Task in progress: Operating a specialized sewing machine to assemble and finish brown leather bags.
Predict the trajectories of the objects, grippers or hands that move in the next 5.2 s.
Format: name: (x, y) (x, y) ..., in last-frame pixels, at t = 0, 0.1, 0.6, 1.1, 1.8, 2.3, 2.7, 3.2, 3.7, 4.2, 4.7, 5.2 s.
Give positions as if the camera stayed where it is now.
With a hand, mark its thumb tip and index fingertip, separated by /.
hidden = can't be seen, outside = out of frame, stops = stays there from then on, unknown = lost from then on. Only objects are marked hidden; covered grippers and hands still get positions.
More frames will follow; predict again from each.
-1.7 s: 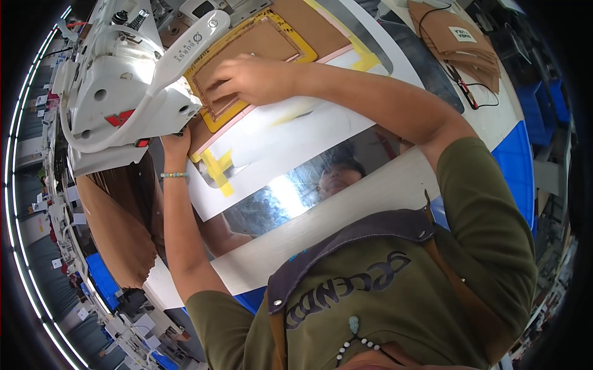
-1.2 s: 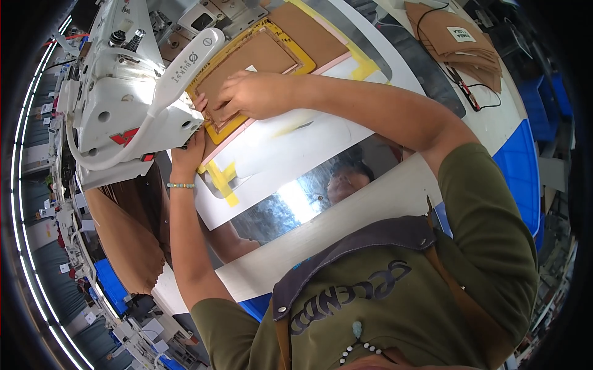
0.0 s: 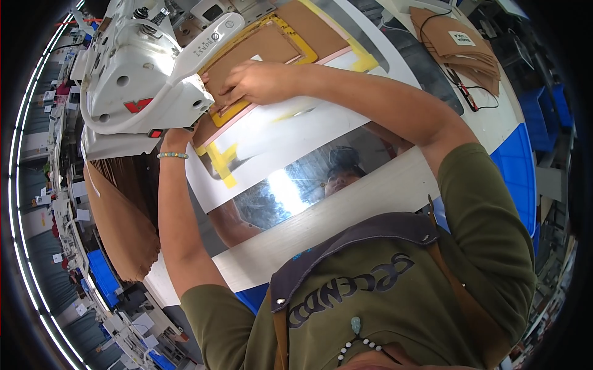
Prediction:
brown fabric panel: (275, 48) (275, 48) (275, 89) (277, 112) (291, 97) (264, 110) (262, 110) (248, 118) (230, 137) (206, 156) (206, 161) (203, 156)
brown pocket piece with white label: (250, 63) (252, 62) (262, 79) (269, 103) (285, 98) (273, 105) (270, 105) (257, 113) (235, 129) (214, 145) (212, 147) (209, 146)
left hand: (207, 100)/(204, 76) (207, 102)/(204, 77) (185, 117)/(182, 109) (186, 137)/(189, 132) (260, 136)/(264, 109) (267, 138)/(265, 110) (272, 133)/(268, 106) (275, 130)/(267, 106) (261, 132)/(254, 108) (244, 135)/(236, 115) (234, 153)/(234, 133) (241, 162)/(242, 136)
right hand: (242, 98)/(228, 106) (244, 98)/(231, 106) (243, 92)/(227, 96) (253, 110)/(236, 116) (315, 80)/(300, 63) (316, 82)/(296, 65) (310, 88)/(293, 69) (291, 99)/(276, 79) (268, 116)/(258, 94) (257, 127)/(247, 110) (268, 165)/(253, 153) (267, 165)/(262, 151)

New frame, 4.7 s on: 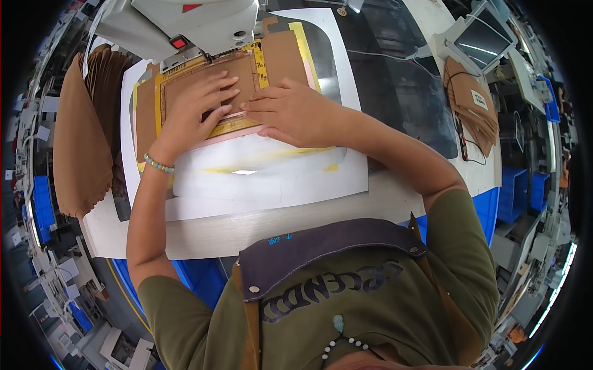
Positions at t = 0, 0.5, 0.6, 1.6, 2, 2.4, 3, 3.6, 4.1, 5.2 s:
brown fabric panel: (213, 95) (213, 93) (212, 90) (207, 54) (210, 57) (215, 62) (238, 54) (292, 35) (160, 84) (165, 264)
brown pocket piece with white label: (208, 93) (207, 91) (205, 88) (202, 57) (204, 58) (202, 61) (227, 49) (288, 32) (166, 72) (168, 275)
left hand: (227, 109)/(236, 88) (230, 121)/(243, 95) (226, 121)/(241, 98) (225, 88)/(231, 68) (210, 82)/(212, 66) (149, 76)/(146, 69) (168, 62)/(158, 61) (214, 51)/(207, 43) (126, 93)/(121, 95) (159, 277)/(147, 279)
right hand: (259, 133)/(248, 116) (258, 133)/(258, 117) (261, 131)/(256, 113) (274, 81)/(268, 67) (253, 152)/(217, 137) (307, 359)/outside (328, 87)/(317, 75) (319, 88)/(322, 74) (320, 84)/(323, 70) (328, 61)/(328, 57)

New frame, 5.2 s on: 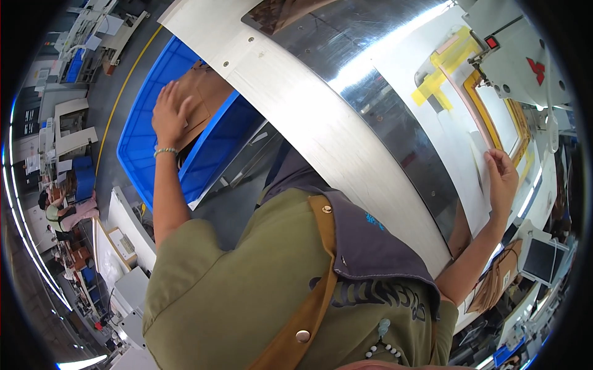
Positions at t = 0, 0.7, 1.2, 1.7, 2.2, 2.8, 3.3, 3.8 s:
brown fabric panel: (202, 97) (191, 86) stops
left hand: (188, 99)/(176, 88) outside (434, 103)/(455, 90) (440, 113)/(451, 83) (440, 106)/(450, 79) (441, 106)/(451, 80) (441, 107)/(452, 82) (418, 8)/outside
right hand: (489, 155)/(489, 152) (515, 158)/(513, 154) (487, 119)/(485, 117) (474, 103)/(472, 101) (504, 146)/(505, 141) (499, 154)/(499, 154) (503, 114)/(493, 115) (506, 138)/(504, 118)

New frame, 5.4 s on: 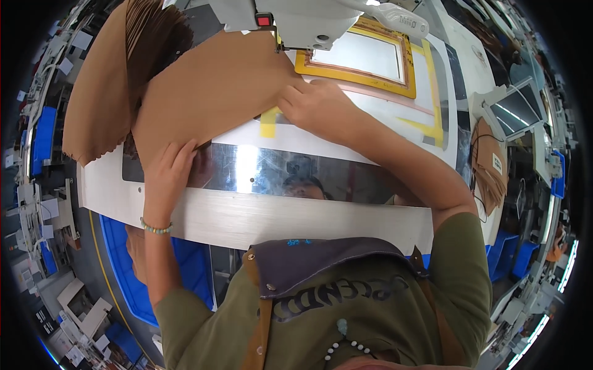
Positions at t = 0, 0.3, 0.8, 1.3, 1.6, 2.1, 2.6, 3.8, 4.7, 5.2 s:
brown fabric panel: (213, 91) (224, 87) (359, 54) (369, 56) (396, 70) stops
brown pocket piece with white label: (493, 163) (493, 163) (493, 163) (493, 163) (493, 163) (493, 163) (493, 163) (415, 51) (359, 56) (360, 55)
left hand: (190, 156)/(193, 140) (158, 164)/(161, 153) (256, 79)/(274, 67) (242, 85)/(257, 71) (259, 94)/(269, 70) (255, 93)/(265, 69) (248, 91)/(260, 70) (257, 59)/(257, 50) (296, 46)/(315, 35) (287, 44)/(311, 32)
right hand: (298, 108)/(291, 101) (305, 103)/(301, 101) (425, 114)/(425, 111) (434, 122)/(429, 109) (420, 131)/(424, 108) (416, 121)/(425, 103) (413, 122)/(423, 105) (421, 55)/(423, 47) (325, 70)/(303, 65) (326, 68)/(310, 62)

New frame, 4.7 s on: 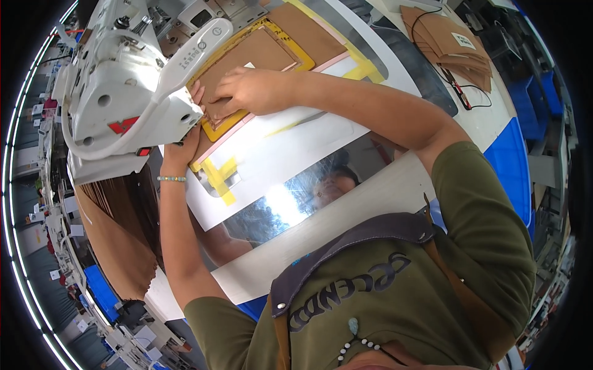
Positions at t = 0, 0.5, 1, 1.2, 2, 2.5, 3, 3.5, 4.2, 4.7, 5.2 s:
brown fabric panel: (269, 60) (269, 60) (269, 60) (273, 54) (273, 106) (281, 116) (279, 111) (268, 114) (268, 116) (273, 120) (273, 125)
brown pocket piece with white label: (246, 72) (246, 71) (243, 70) (242, 70) (258, 102) (269, 109) (271, 110) (266, 113) (264, 114) (262, 121) (257, 127)
left hand: (201, 109)/(204, 89) (195, 114)/(199, 91) (184, 125)/(184, 114) (184, 122)/(183, 111) (178, 143)/(180, 137) (207, 162)/(209, 145) (247, 148)/(248, 124) (258, 141)/(259, 113) (286, 124)/(278, 102) (287, 117)/(279, 98) (276, 116)/(273, 99)
right hand: (236, 107)/(218, 120) (236, 104)/(222, 111) (234, 107)/(221, 113) (235, 105)/(224, 109) (239, 115)/(223, 122) (305, 82)/(287, 70) (307, 86)/(289, 68) (301, 87)/(287, 72) (299, 92)/(287, 80) (294, 99)/(287, 89) (300, 106)/(288, 95)

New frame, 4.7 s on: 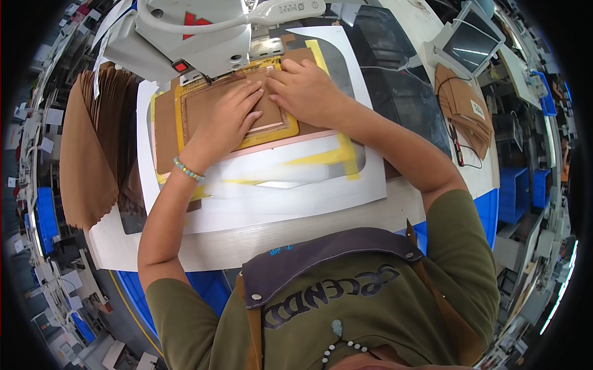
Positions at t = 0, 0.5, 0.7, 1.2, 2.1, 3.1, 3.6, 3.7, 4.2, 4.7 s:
brown fabric panel: (233, 107) (225, 113) (227, 114) (223, 115) (221, 102) (218, 77) (224, 85) (223, 77) (244, 73) (280, 63)
brown pocket piece with white label: (232, 107) (224, 112) (224, 112) (220, 114) (216, 101) (213, 77) (199, 89) (201, 81) (228, 71) (263, 63)
left hand: (259, 113)/(260, 91) (250, 109)/(255, 90) (238, 117)/(245, 98) (242, 147)/(253, 120) (238, 135)/(251, 107) (209, 98)/(210, 85) (148, 96)/(148, 91) (151, 88)/(143, 82) (170, 79)/(164, 70) (205, 80)/(198, 67)
right hand: (275, 99)/(273, 86) (277, 107)/(271, 92) (298, 102)/(294, 91) (273, 144)/(267, 133) (264, 132)/(258, 120) (272, 101)/(266, 88) (250, 138)/(247, 127) (261, 143)/(259, 130) (255, 171)/(237, 147) (290, 139)/(287, 116)

